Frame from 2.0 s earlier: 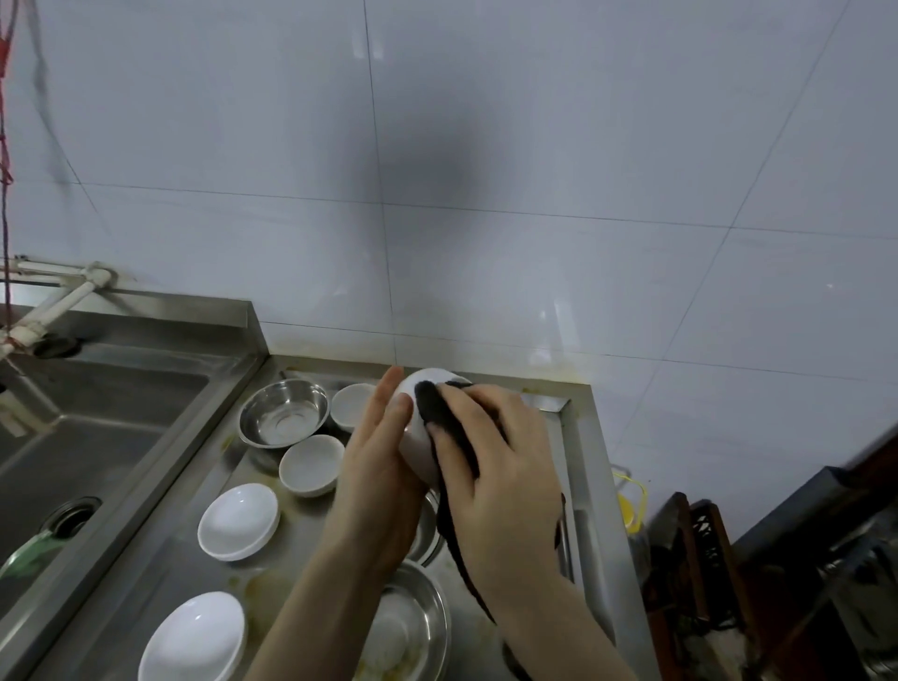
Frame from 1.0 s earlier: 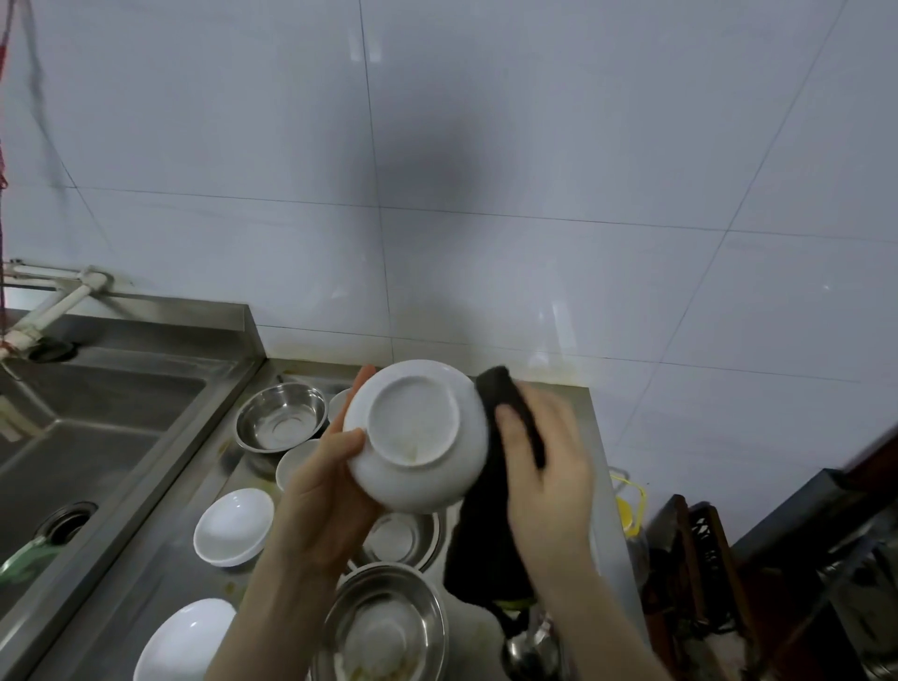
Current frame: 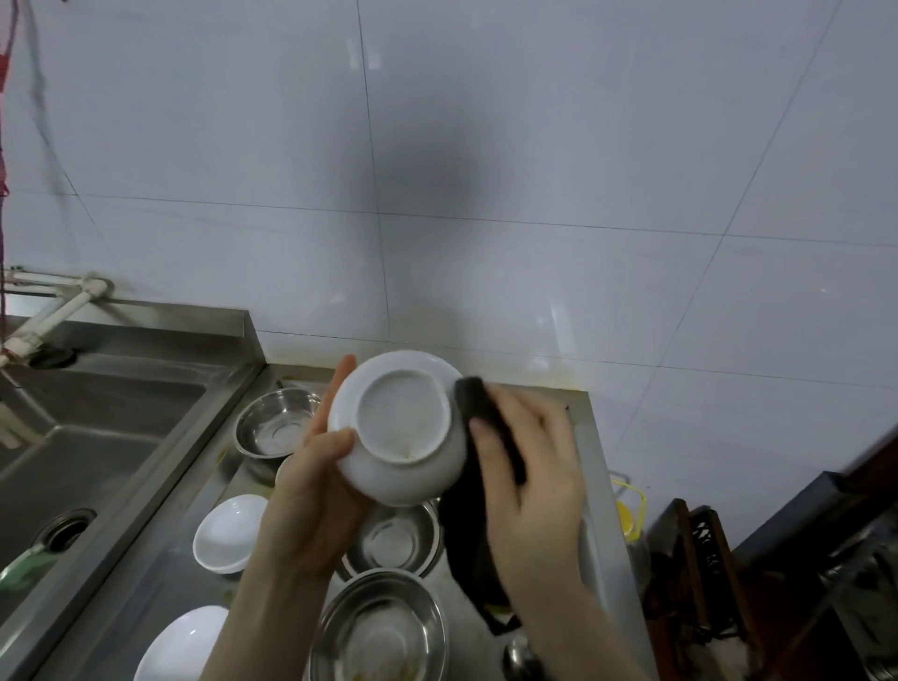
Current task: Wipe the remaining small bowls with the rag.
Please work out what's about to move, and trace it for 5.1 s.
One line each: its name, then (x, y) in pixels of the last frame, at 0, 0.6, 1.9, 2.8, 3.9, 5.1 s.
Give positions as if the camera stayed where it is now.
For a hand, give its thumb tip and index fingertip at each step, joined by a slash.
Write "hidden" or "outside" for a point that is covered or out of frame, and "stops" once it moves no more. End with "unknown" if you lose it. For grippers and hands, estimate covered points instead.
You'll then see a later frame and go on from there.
small white ceramic bowl: (398, 428) (415, 460) (407, 437) (404, 435) (414, 468) (396, 461)
black rag: (470, 498) (502, 497) (470, 557) (456, 507) (446, 471) (463, 520)
left hand: (367, 448)/(369, 361) (425, 501)/(412, 373) (413, 453)/(393, 381) (365, 400)/(380, 369) (422, 420)/(421, 383) (378, 458)/(372, 396)
right hand: (485, 418)/(478, 381) (461, 379)/(452, 375) (437, 461)/(431, 441) (439, 444)/(427, 412) (417, 446)/(413, 409) (464, 457)/(458, 423)

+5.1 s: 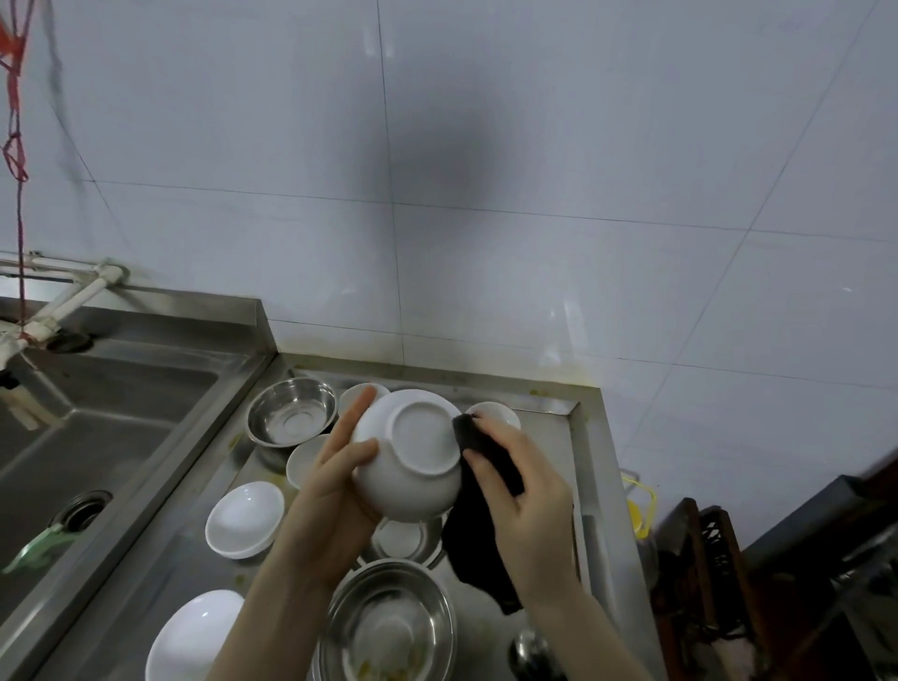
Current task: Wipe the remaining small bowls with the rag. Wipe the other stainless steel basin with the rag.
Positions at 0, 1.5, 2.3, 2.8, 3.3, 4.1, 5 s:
small white ceramic bowl: (410, 455) (440, 435) (479, 424) (466, 450) (471, 476) (484, 497) (499, 511)
black rag: (477, 517) (503, 520) (521, 471) (512, 463) (494, 513) (546, 497) (548, 546)
left hand: (391, 452)/(386, 389) (420, 420)/(406, 369) (473, 465)/(455, 441) (446, 469)/(437, 427) (452, 496)/(443, 450) (463, 506)/(460, 489) (402, 547)/(394, 531)
right hand: (478, 453)/(473, 419) (510, 434)/(513, 401) (531, 407)/(526, 371) (494, 430)/(501, 387) (481, 496)/(471, 476) (551, 481)/(560, 465) (554, 522)/(565, 506)

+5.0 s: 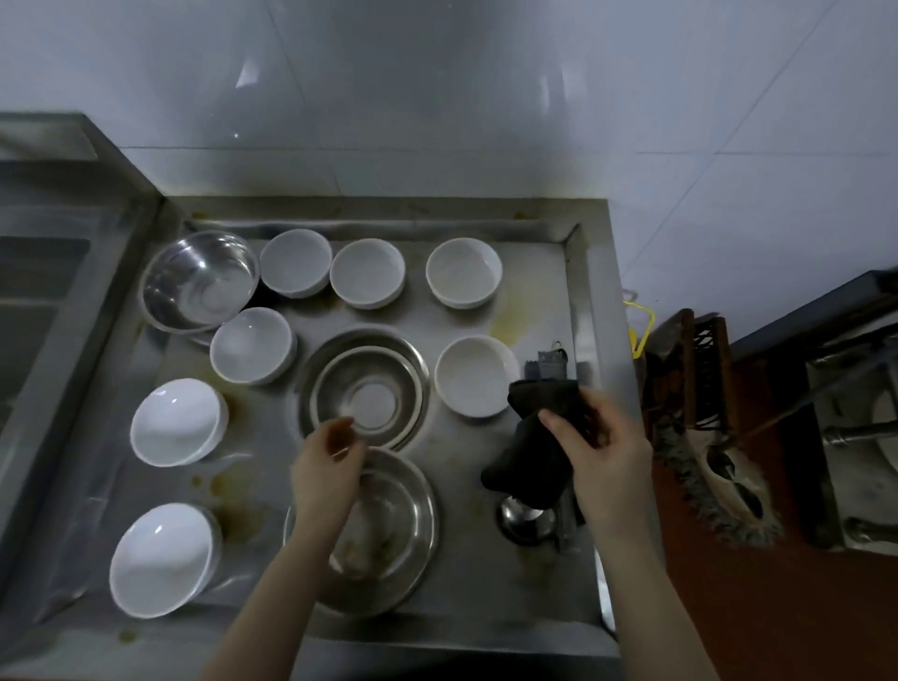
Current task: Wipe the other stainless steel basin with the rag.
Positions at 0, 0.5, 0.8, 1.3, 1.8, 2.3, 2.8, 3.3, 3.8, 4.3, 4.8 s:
black rag: (536, 445) (408, 601) (342, 620) (121, 641) (158, 446) (161, 432) (183, 530) outside (81, 631) (10, 644) (142, 487)
stainless steel basin: (365, 531) (353, 536) (275, 507) (108, 496) outside outside outside (5, 506) (42, 467) (9, 453) (78, 531)
left hand: (362, 442)/(351, 423) (321, 552)/(303, 536) (253, 549)/(231, 518) (89, 584)/(33, 492) outside outside outside outside outside outside (7, 546)/outside
right hand: (545, 416)/(560, 393) (425, 553)/(438, 532) (366, 569)/(355, 561) (101, 599)/(138, 522) (183, 465)/(140, 415) (172, 449)/(157, 405) (174, 444)/(141, 400) (63, 600)/outside (16, 531)/outside outside (101, 421)/(44, 365)

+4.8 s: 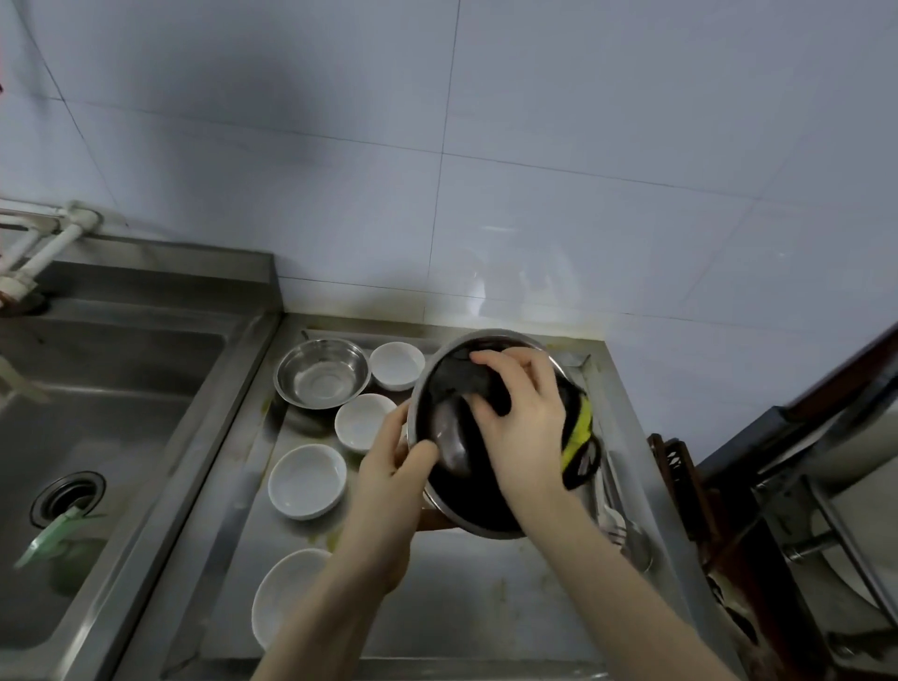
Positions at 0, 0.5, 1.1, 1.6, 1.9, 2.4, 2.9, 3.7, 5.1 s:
black rag: (505, 421) (505, 411) (571, 430) (495, 493) (527, 414) (523, 414) (511, 445) (517, 400) (492, 426)
stainless steel basin: (494, 433) (514, 448) (455, 407) (478, 412) (486, 451) (477, 439) (471, 399) (474, 428) (461, 425)
left hand: (437, 449)/(445, 400) (454, 473)/(465, 433) (419, 460)/(400, 396) (429, 474)/(416, 398) (425, 475)/(436, 405) (420, 453)/(438, 392) (406, 436)/(424, 367) (404, 434)/(438, 369) (404, 393)/(403, 310)
right hand: (479, 390)/(475, 356) (489, 394)/(482, 365) (578, 433)/(596, 404) (510, 433)/(565, 410) (521, 392)/(535, 343) (518, 389)/(523, 338) (526, 389)/(551, 360) (525, 370)/(525, 322) (523, 380)/(527, 345)

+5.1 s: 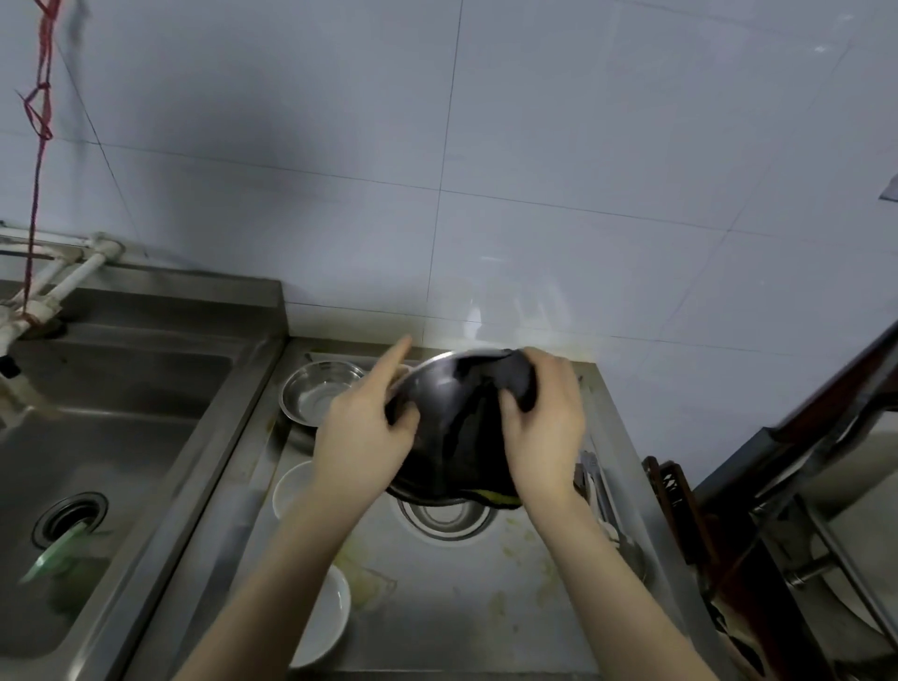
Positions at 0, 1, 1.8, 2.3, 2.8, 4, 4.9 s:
black rag: (485, 428) (481, 421) (489, 421) (471, 423) (479, 476) (484, 417) (426, 437)
stainless steel basin: (457, 427) (447, 451) (461, 408) (441, 432) (410, 411) (424, 410) (403, 418)
left hand: (406, 398)/(406, 324) (414, 424)/(453, 366) (407, 423)/(409, 363) (415, 407)/(414, 341) (353, 398)/(359, 394) (386, 384)/(411, 358) (371, 384)/(399, 390)
right hand: (513, 387)/(516, 355) (489, 399)/(472, 369) (523, 378)/(533, 351) (492, 398)/(475, 367) (491, 446)/(475, 410) (493, 353)/(476, 358) (416, 393)/(414, 367)

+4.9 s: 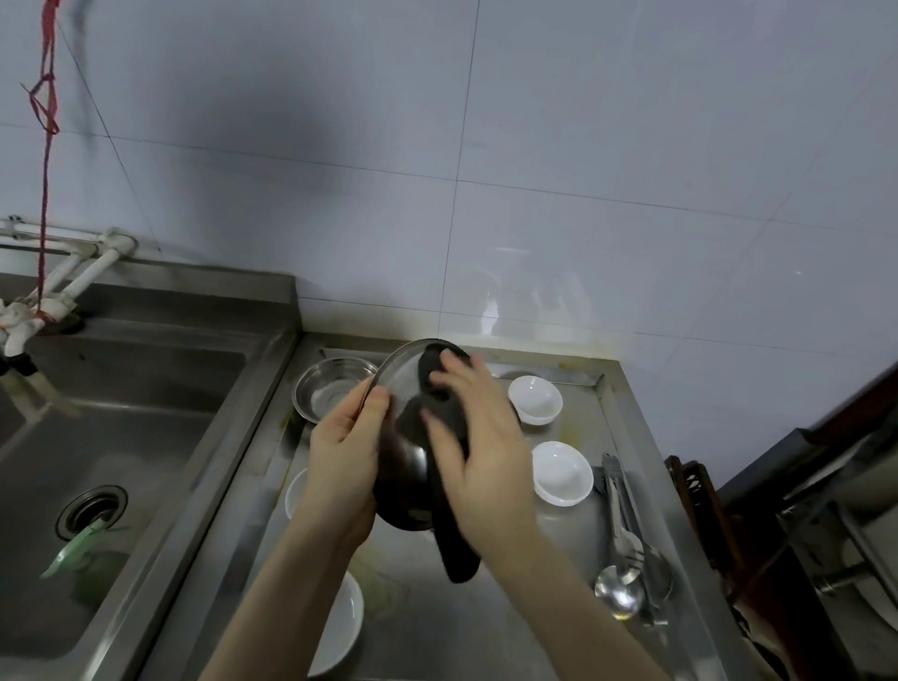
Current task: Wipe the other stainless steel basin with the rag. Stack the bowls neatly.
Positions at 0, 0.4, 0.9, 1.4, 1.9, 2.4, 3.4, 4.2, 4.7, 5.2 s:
black rag: (442, 456) (430, 464) (483, 489) (468, 492) (426, 507) (420, 512) (410, 543) (470, 631) (455, 630) (455, 630)
stainless steel basin: (418, 433) (427, 419) (420, 441) (432, 433) (430, 462) (424, 448) (390, 497) (391, 535) (405, 558) (364, 459)
left hand: (384, 395)/(413, 403) (364, 390)/(389, 381) (347, 408)/(369, 400) (355, 415)/(398, 415) (363, 404)/(421, 408) (375, 428)/(398, 413) (340, 497)/(381, 494) (343, 523)/(365, 512) (420, 595)/(438, 529) (346, 522)/(369, 489)
right hand: (431, 408)/(429, 378) (410, 460)/(417, 413) (505, 403)/(493, 410) (496, 444)/(494, 411) (388, 485)/(382, 456) (385, 463)/(370, 429) (395, 535)/(381, 505) (492, 582)/(487, 556) (485, 558)/(477, 538) (408, 481)/(414, 459)

